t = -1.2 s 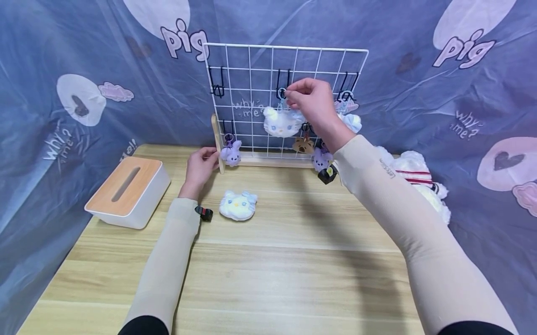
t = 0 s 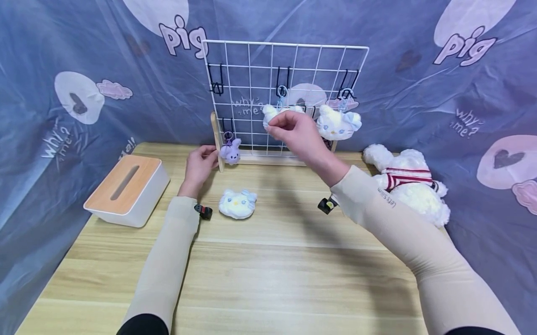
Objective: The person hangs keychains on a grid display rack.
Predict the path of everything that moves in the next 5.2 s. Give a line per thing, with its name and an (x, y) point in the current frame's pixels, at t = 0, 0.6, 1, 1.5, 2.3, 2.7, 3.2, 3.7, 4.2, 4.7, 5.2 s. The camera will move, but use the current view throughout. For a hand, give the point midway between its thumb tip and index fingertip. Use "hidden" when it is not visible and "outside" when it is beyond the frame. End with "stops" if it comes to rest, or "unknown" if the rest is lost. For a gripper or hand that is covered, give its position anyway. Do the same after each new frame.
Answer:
right hand: (272, 126) (260, 143) (254, 151) (249, 164) (248, 179) (250, 184) (251, 193) (251, 193) (252, 194) (251, 192) (249, 190)

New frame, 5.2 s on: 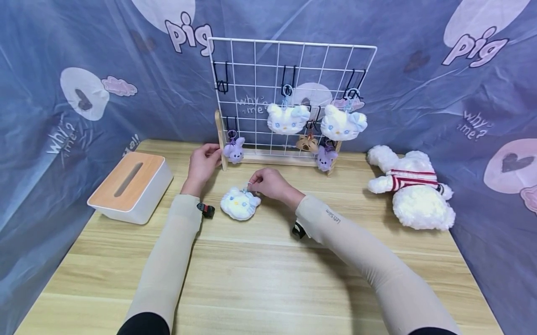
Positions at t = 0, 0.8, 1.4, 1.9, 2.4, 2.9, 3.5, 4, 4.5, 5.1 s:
white plush cat keychain: (240, 205) (240, 204) (237, 203) (237, 199) (237, 183) (234, 169) (231, 160) (230, 148) (222, 135) (221, 124)
right hand: (253, 189) (250, 183) (245, 182) (241, 179) (239, 171) (239, 153) (236, 137) (230, 120) (222, 103) (221, 91)

